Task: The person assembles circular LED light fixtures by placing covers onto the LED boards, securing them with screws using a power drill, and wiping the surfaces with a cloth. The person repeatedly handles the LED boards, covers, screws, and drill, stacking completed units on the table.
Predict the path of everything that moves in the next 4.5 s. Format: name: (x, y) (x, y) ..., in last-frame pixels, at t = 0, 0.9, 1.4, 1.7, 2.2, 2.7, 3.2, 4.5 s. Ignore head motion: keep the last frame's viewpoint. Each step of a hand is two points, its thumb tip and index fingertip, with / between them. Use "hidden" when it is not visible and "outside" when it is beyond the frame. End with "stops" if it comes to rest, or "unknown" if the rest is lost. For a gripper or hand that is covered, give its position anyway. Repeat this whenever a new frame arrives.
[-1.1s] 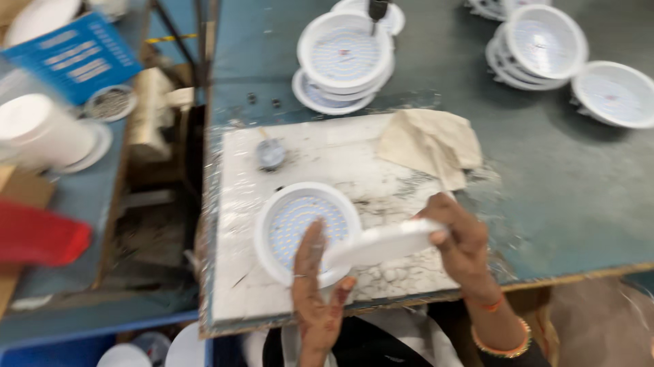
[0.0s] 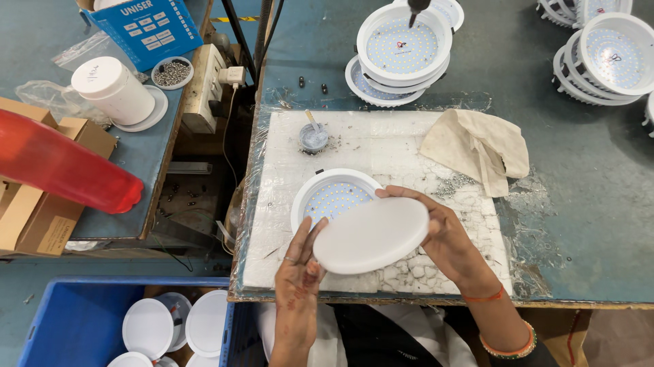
round white light cover: (370, 236) (354, 237) (347, 217) (342, 215) stops
left hand: (308, 256)/(310, 224) (331, 261)/(294, 224) (344, 264)/(295, 214) (343, 262)/(296, 214) (341, 261)/(306, 222) (331, 261)/(296, 224) (325, 260)/(300, 223) (334, 266)/(302, 218)
right hand: (430, 227)/(389, 196) (408, 236)/(382, 200) (391, 235)/(383, 184) (388, 237)/(377, 189) (390, 234)/(376, 186) (390, 231)/(379, 190) (387, 235)/(383, 195) (384, 242)/(374, 192)

